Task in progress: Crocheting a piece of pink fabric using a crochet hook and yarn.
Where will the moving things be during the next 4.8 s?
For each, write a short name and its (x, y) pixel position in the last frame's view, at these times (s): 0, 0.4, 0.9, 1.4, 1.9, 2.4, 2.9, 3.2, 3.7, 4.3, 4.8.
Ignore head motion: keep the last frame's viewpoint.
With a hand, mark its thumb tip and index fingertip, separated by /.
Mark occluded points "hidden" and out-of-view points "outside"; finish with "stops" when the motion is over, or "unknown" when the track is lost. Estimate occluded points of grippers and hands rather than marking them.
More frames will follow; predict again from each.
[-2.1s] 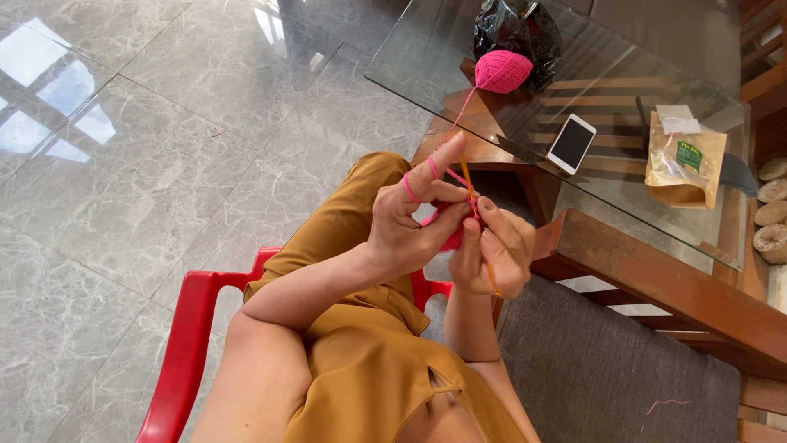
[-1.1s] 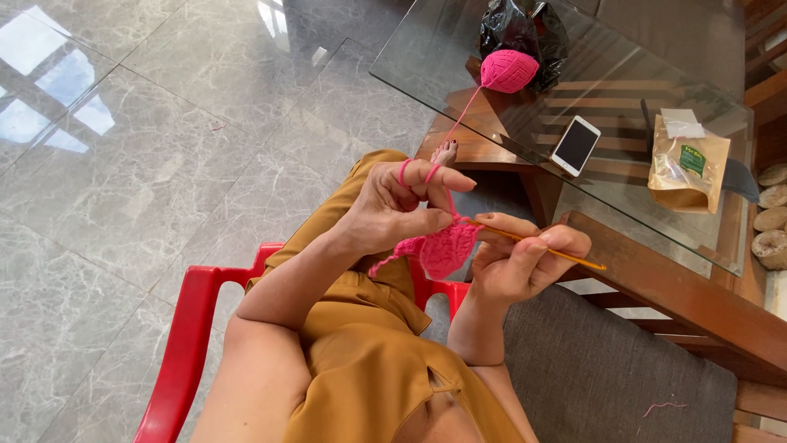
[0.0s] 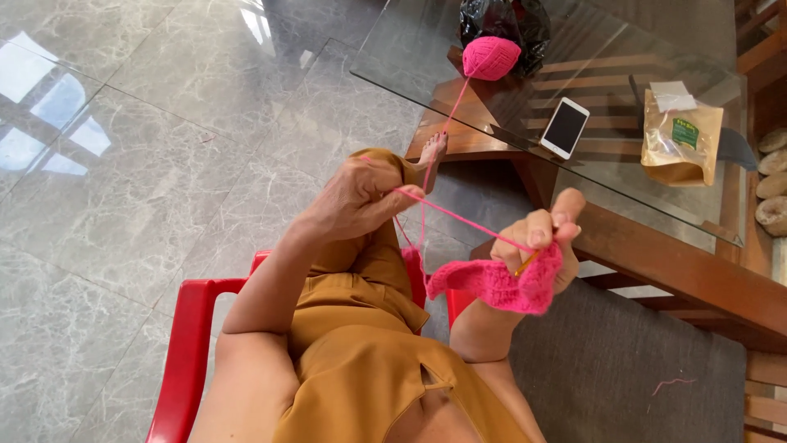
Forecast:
orange crochet hook: (541, 250) (519, 242) (499, 221) (491, 232) (509, 229) (518, 258) (483, 223) (492, 215) (476, 217) (508, 237) (520, 264)
pink crocheted fabric piece: (504, 283) (491, 279) (459, 243) (458, 239) (440, 256) (421, 255) (440, 256) (454, 248) (446, 226) (430, 227) (413, 254)
left hand: (418, 189)/(384, 212) (450, 214)/(420, 211) (474, 249)/(441, 112) (470, 216)/(451, 135) (453, 214)/(434, 110) (433, 214)/(445, 144) (464, 224)/(456, 167) (471, 229)/(460, 143) (459, 201)/(444, 136) (431, 203)/(439, 136) (431, 227)/(457, 192)
right hand: (578, 229)/(566, 228) (547, 222)/(543, 219) (506, 221)/(521, 221) (475, 228)/(501, 238) (524, 239)/(534, 236) (527, 260)/(537, 258) (488, 229)/(503, 230) (511, 217)/(514, 220) (454, 220)/(472, 223) (517, 244)/(525, 240) (519, 272)/(529, 265)

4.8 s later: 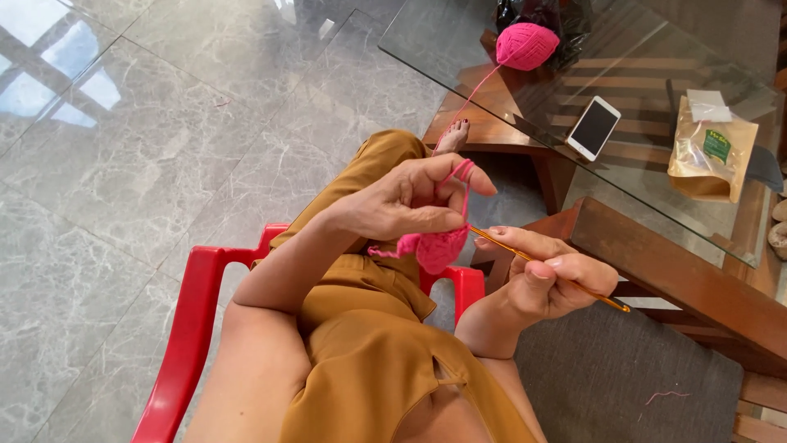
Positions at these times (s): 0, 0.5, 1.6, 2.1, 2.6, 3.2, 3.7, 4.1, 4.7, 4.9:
orange crochet hook: (547, 268) (541, 268) (527, 188) (520, 189) (537, 207) (528, 231) (511, 268) (502, 279) (515, 220) (528, 212)
pink crocheted fabric piece: (437, 247) (430, 220) (461, 214) (464, 208) (462, 233) (437, 236) (408, 242) (399, 238) (400, 251) (441, 244)
left hand: (458, 222)/(490, 188) (457, 245)/(491, 202) (485, 207)/(480, 137) (484, 200)/(482, 140) (470, 203)/(476, 147) (446, 196)/(466, 149) (430, 218)/(483, 200) (433, 216)/(470, 214) (427, 237)/(465, 232) (449, 226)/(468, 201)
right hand: (547, 277)/(556, 271) (538, 276)/(546, 271) (556, 189)/(550, 190) (547, 192)/(541, 195) (559, 217)/(559, 210) (530, 241)/(540, 235) (495, 278)/(507, 276) (479, 283)/(489, 283) (525, 218)/(530, 212) (543, 213)/(545, 207)

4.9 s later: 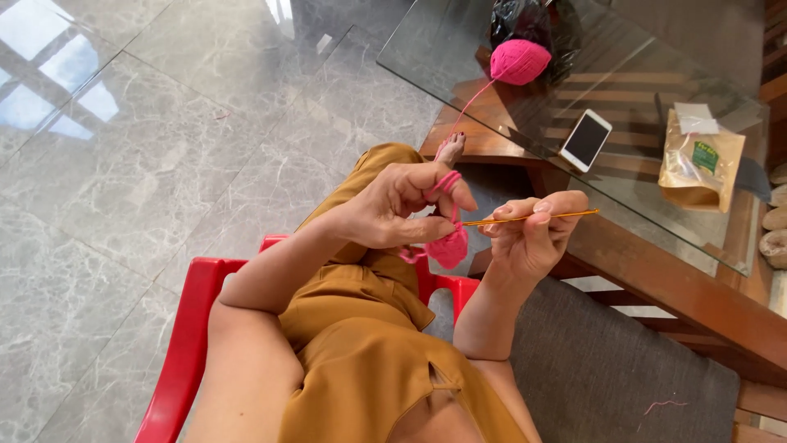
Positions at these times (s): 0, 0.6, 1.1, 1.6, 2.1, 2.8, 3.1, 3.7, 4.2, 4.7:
orange crochet hook: (529, 218) (516, 248) (505, 206) (499, 204) (508, 219) (519, 196) (522, 208) (518, 220) (543, 227) (535, 222)
pink crocheted fabric piece: (445, 247) (399, 249) (457, 242) (461, 217) (468, 223) (462, 230) (468, 256) (470, 232) (448, 243) (439, 239)
left hand: (453, 230)/(471, 206) (429, 221)/(451, 211) (463, 227)/(477, 207) (474, 206)/(468, 158) (475, 212)/(471, 178) (460, 199)/(465, 189) (438, 177)/(446, 144) (488, 232)/(467, 124) (469, 237)/(481, 155) (464, 235)/(478, 171)
right hand: (543, 218)/(545, 213) (509, 253)/(511, 255) (525, 194)/(520, 193) (500, 207)/(510, 209) (499, 217)/(514, 226) (538, 195)/(532, 191) (540, 205)/(535, 202) (521, 223)/(532, 221) (550, 233)/(555, 225) (549, 222)/(548, 216)

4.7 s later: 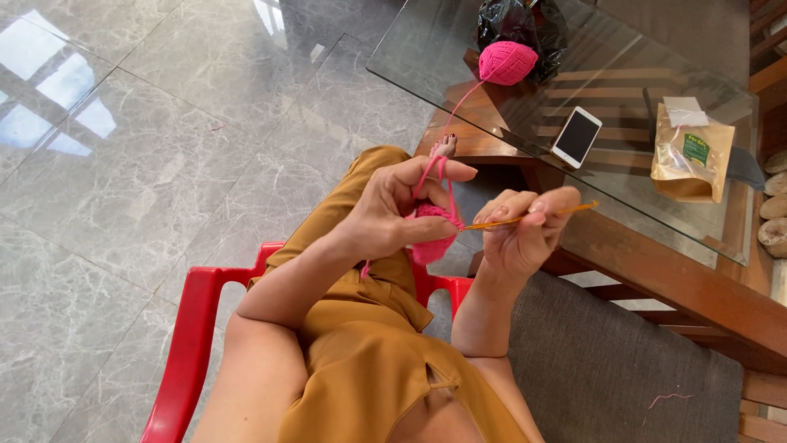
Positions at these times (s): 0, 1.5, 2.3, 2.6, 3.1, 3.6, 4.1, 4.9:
orange crochet hook: (528, 218) (510, 194) (503, 207) (502, 220) (511, 216) (520, 252) (524, 232) (500, 202)
pink crocheted fabric piece: (432, 237) (454, 212) (466, 219) (466, 217) (463, 217) (412, 249) (410, 259) (468, 233)
left hand: (456, 232)/(468, 169) (464, 209)/(457, 132) (471, 234)/(470, 139) (476, 219)/(479, 142) (466, 201)/(460, 135) (430, 225)/(467, 172) (437, 238)/(465, 210) (476, 221)/(432, 97)
right hand: (541, 217)/(540, 211) (513, 195)/(513, 192) (492, 203)/(500, 203) (485, 212)/(498, 216) (515, 226)/(518, 219) (522, 263)/(528, 252) (539, 234)/(532, 228) (513, 199)/(510, 201)

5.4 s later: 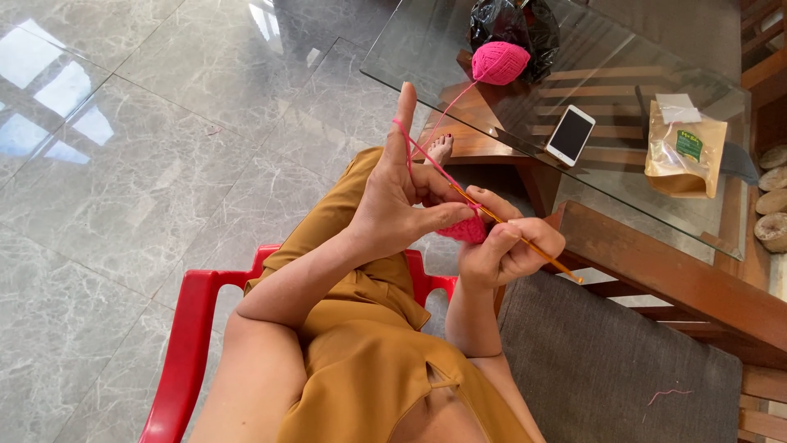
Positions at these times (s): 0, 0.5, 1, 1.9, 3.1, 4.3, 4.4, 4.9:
orange crochet hook: (516, 234) (482, 231) (515, 238) (525, 260) (472, 199) (527, 189) (522, 188) (540, 177)
pink crocheted fabric piece: (464, 228) (453, 222) (455, 236) (401, 255) (434, 231) (460, 212) (455, 213) (437, 229)
left hand: (471, 208)/(405, 92) (463, 196)/(379, 94) (456, 219)/(438, 112) (437, 236)/(448, 125) (469, 217)/(456, 105) (469, 222)/(465, 136) (465, 220)/(470, 142) (389, 236)/(426, 168)
right hand: (515, 229)/(518, 230) (473, 227)/(485, 228) (522, 239)/(524, 236) (527, 271)/(531, 255) (480, 197)/(478, 196) (520, 174)/(523, 176) (510, 171)/(510, 175) (534, 167)/(537, 173)

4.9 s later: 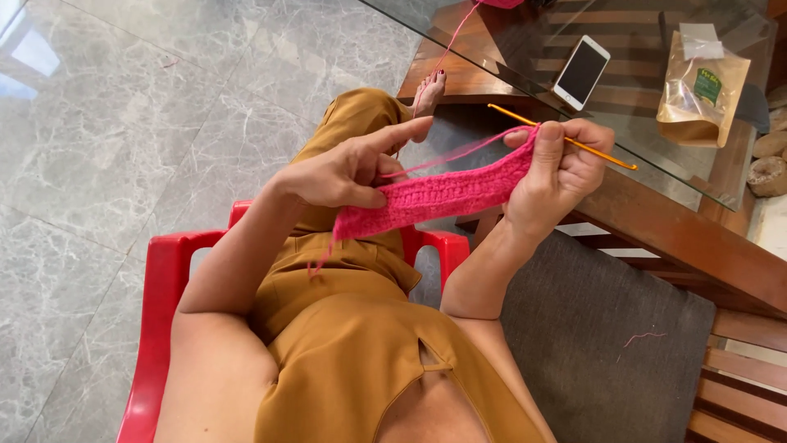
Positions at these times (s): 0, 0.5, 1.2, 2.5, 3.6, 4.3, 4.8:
orange crochet hook: (562, 137) (513, 95) (439, 103) (526, 177) (568, 221) (530, 194) (530, 176)
pink crocheted fabric piece: (437, 197) (399, 129) (375, 140) (437, 227) (466, 223) (469, 185) (461, 181)
left hand: (381, 204)/(425, 122) (320, 115)/(329, 104) (337, 122)/(335, 133) (451, 199)/(457, 200) (465, 174)/(441, 173) (479, 181)/(505, 112) (489, 192)/(484, 86)
right hand: (557, 124)/(559, 131) (512, 85)/(511, 94) (437, 96)/(435, 103) (528, 173)/(532, 179) (576, 211)/(580, 226) (534, 193)/(539, 191) (544, 183)/(543, 184)

